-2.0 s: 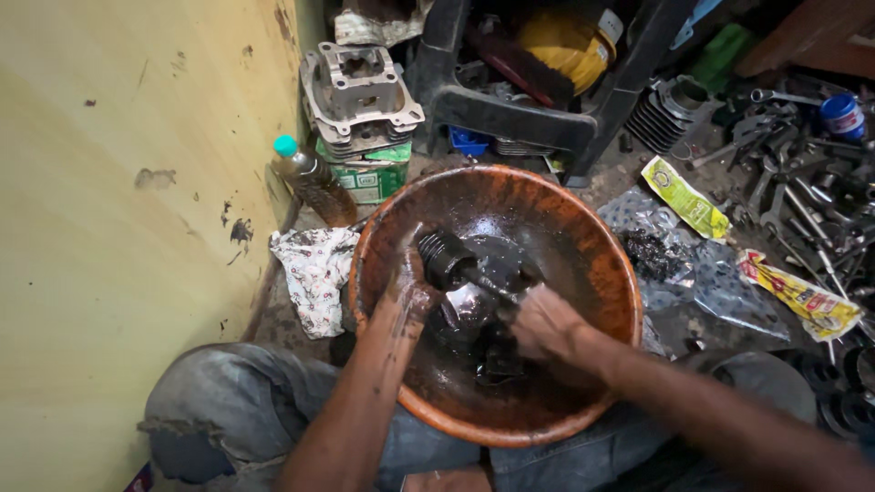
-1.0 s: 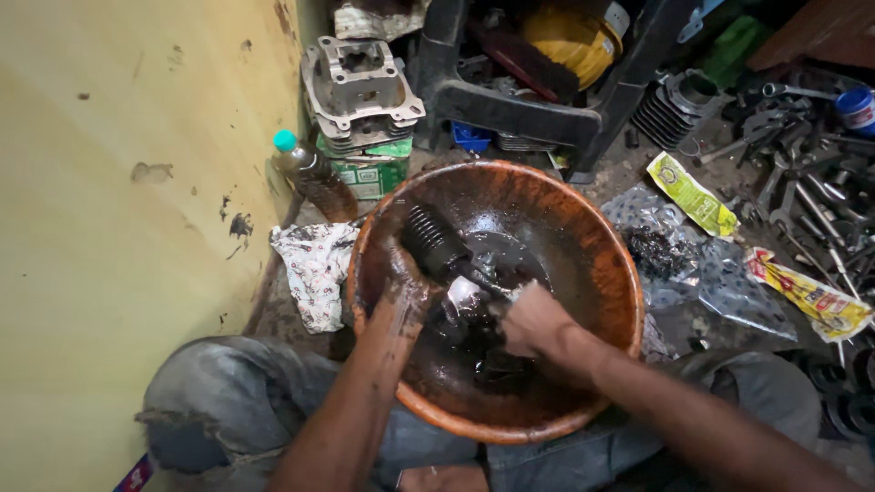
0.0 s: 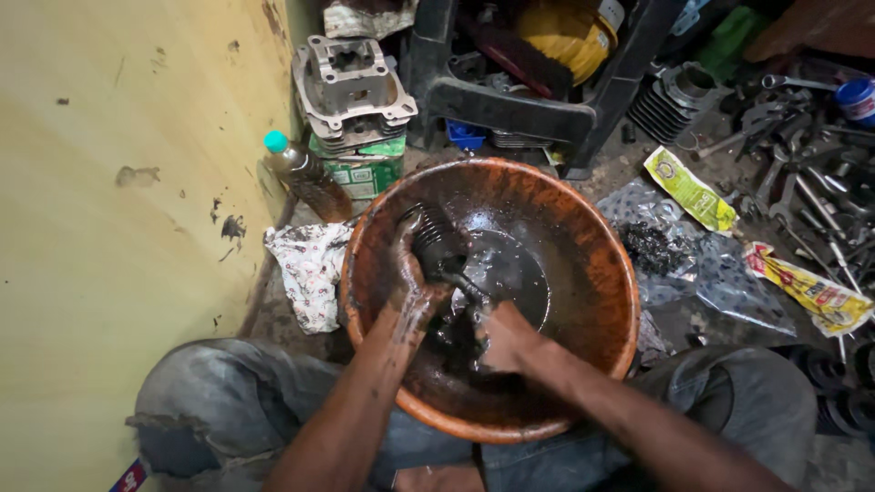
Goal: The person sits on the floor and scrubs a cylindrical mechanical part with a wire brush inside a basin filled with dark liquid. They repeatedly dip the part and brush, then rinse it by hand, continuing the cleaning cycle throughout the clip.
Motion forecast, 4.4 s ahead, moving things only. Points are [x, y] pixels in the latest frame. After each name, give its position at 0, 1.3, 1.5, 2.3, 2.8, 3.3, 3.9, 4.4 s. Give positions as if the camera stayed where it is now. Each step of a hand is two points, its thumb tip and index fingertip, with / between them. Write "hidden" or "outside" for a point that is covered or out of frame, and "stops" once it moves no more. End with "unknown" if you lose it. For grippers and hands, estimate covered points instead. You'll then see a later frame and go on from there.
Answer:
left hand: [413, 216]/[435, 215] [396, 226]/[427, 222] [436, 228]/[451, 229] [420, 220]/[441, 228] [408, 223]/[448, 233] [396, 221]/[433, 226] [402, 218]/[437, 225] [413, 216]/[447, 224]
right hand: [485, 350]/[483, 332] [495, 266]/[477, 265] [478, 328]/[476, 288] [508, 306]/[492, 288] [469, 359]/[467, 344] [500, 287]/[485, 291] [681, 227]/[673, 209] [689, 215]/[712, 216]

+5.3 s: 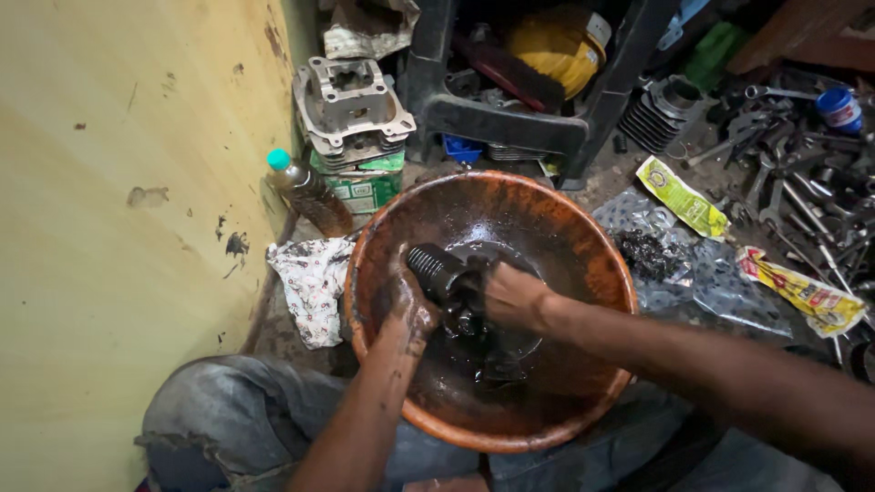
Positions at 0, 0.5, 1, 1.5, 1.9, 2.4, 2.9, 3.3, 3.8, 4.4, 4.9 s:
black ribbed cylindrical part: [437, 273] [448, 266] [445, 273] [442, 269] [458, 275] [453, 282] [456, 279] [450, 277] [421, 260] [439, 271] [435, 268]
left hand: [406, 243]/[436, 245] [419, 242]/[438, 239] [422, 244]/[438, 241] [414, 248]/[432, 245] [436, 250]/[452, 257] [432, 252]/[452, 252] [419, 247]/[447, 244] [408, 253]/[440, 248] [372, 249]/[407, 232] [404, 250]/[437, 243] [405, 247]/[431, 244]
right hand: [505, 303]/[494, 291] [485, 291]/[504, 292] [472, 342]/[473, 318] [458, 296]/[445, 301] [484, 330]/[484, 319] [464, 313]/[456, 313] [465, 313]/[456, 300] [470, 317]/[460, 314] [513, 283]/[495, 277] [485, 355]/[471, 315] [502, 367]/[482, 323]

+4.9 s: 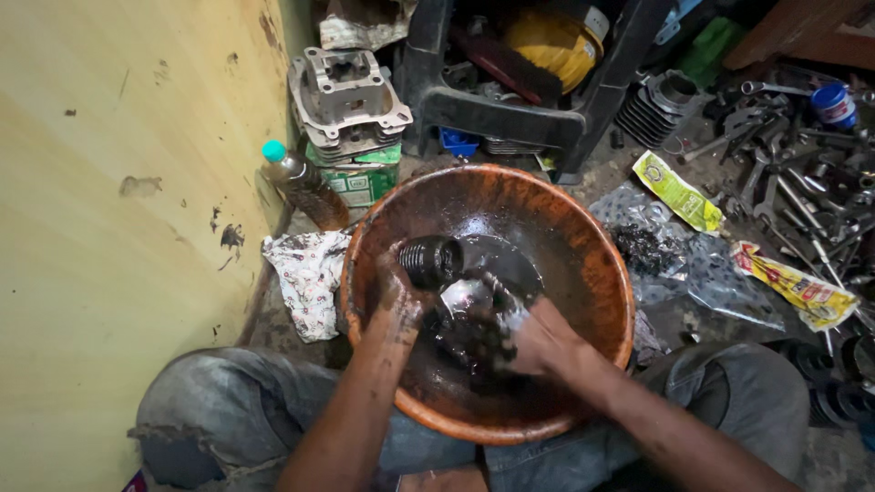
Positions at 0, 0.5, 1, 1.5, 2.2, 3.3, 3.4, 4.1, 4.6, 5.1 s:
black ribbed cylindrical part: [431, 260] [443, 273] [444, 273] [432, 264] [430, 247] [428, 257] [431, 258] [421, 255] [424, 257] [429, 256]
left hand: [400, 238]/[426, 235] [422, 237]/[440, 239] [417, 238]/[440, 243] [407, 236]/[430, 237] [407, 224]/[427, 224] [408, 228]/[424, 225] [409, 227]/[424, 226] [392, 225]/[408, 226] [400, 231]/[409, 233] [406, 225]/[417, 219]
right hand: [497, 357]/[477, 314] [522, 345]/[513, 325] [495, 366]/[498, 340] [466, 366]/[458, 347] [647, 245]/[653, 228] [499, 324]/[468, 297] [507, 314]/[488, 305] [491, 375]/[493, 352] [455, 380]/[450, 356] [507, 334]/[483, 307]

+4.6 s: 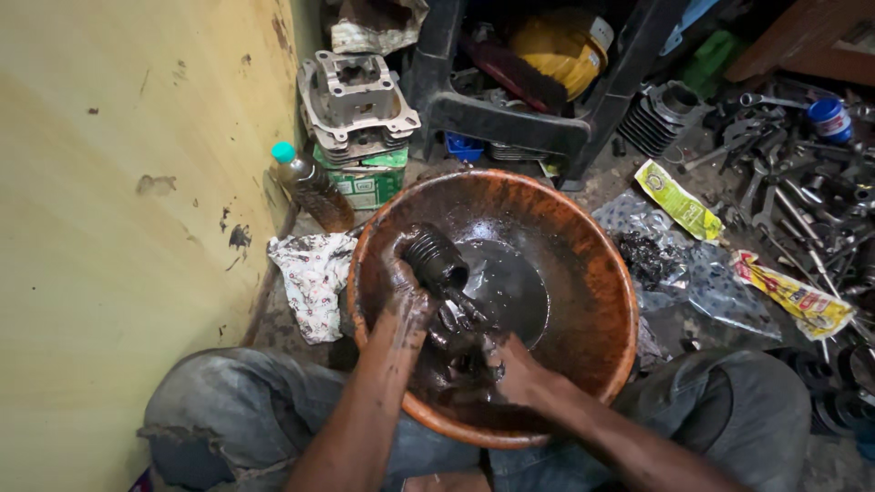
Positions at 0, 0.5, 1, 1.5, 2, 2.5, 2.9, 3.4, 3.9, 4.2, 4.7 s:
left hand: [411, 233]/[421, 235] [419, 227]/[429, 222] [413, 235]/[423, 237] [419, 239]/[430, 240] [421, 239]/[432, 240] [420, 239]/[431, 239] [417, 234]/[428, 236] [420, 237]/[431, 238] [433, 235]/[445, 237] stops
right hand: [463, 383]/[459, 359] [515, 338]/[491, 311] [463, 376]/[455, 353] [501, 310]/[479, 308] [474, 314]/[459, 303] [502, 294]/[493, 282] [621, 232]/[627, 211] [694, 239]/[706, 226] [628, 231]/[622, 214] [542, 290]/[537, 264] [512, 344]/[491, 305]

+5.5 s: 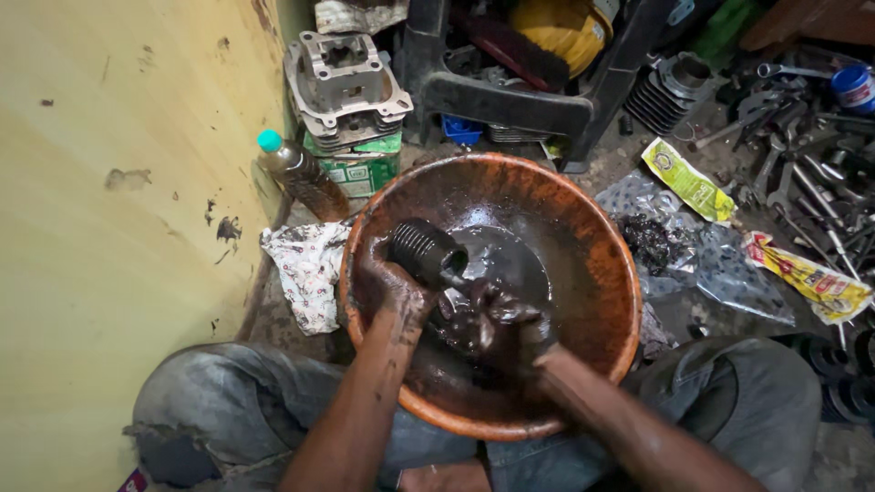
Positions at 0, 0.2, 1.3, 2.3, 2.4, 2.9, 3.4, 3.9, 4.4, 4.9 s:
black ribbed cylindrical part: [428, 253] [423, 251] [433, 256] [434, 257] [441, 257] [442, 253] [459, 268] [462, 275] [456, 265] [457, 265]
left hand: [407, 227]/[420, 227] [402, 226]/[415, 225] [403, 228]/[415, 227] [420, 228]/[435, 228] [422, 226]/[436, 228] [422, 223]/[435, 223] [448, 235]/[449, 234] [445, 234]/[456, 247] [423, 232]/[454, 233] [431, 229]/[455, 230]
right hand: [481, 317]/[467, 306] [509, 291]/[495, 279] [658, 279]/[658, 266] [513, 321]/[473, 271] [510, 304]/[488, 291] [515, 264]/[515, 252] [487, 336]/[478, 318] [495, 351]/[499, 328] [474, 341]/[468, 333] [481, 309]/[465, 301]

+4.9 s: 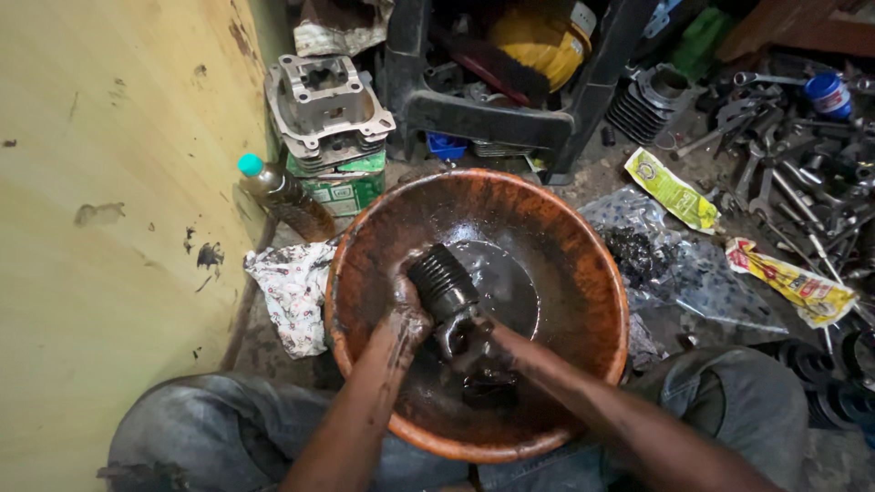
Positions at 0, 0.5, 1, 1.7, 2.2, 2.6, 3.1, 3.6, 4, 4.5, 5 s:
black ribbed cylindrical part: [442, 283] [405, 270] [425, 266] [423, 274] [411, 272] [404, 263] [414, 270] [422, 266] [422, 267] [427, 268] [435, 277]
left hand: [414, 248]/[438, 248] [377, 242]/[406, 241] [384, 244]/[415, 239] [385, 244]/[419, 244] [375, 246]/[406, 241] [364, 240]/[395, 234] [375, 245]/[400, 241] [402, 244]/[426, 243] [396, 241]/[417, 238] [400, 239]/[419, 237] [411, 246]/[424, 248]
right hand: [466, 327]/[450, 320] [485, 335]/[474, 312] [485, 338]/[468, 328] [516, 332]/[475, 303] [444, 367]/[435, 360] [510, 311]/[508, 294] [662, 228]/[675, 211] [654, 222]/[648, 209] [529, 297]/[512, 267] [498, 292]/[497, 287] [474, 350]/[468, 330]

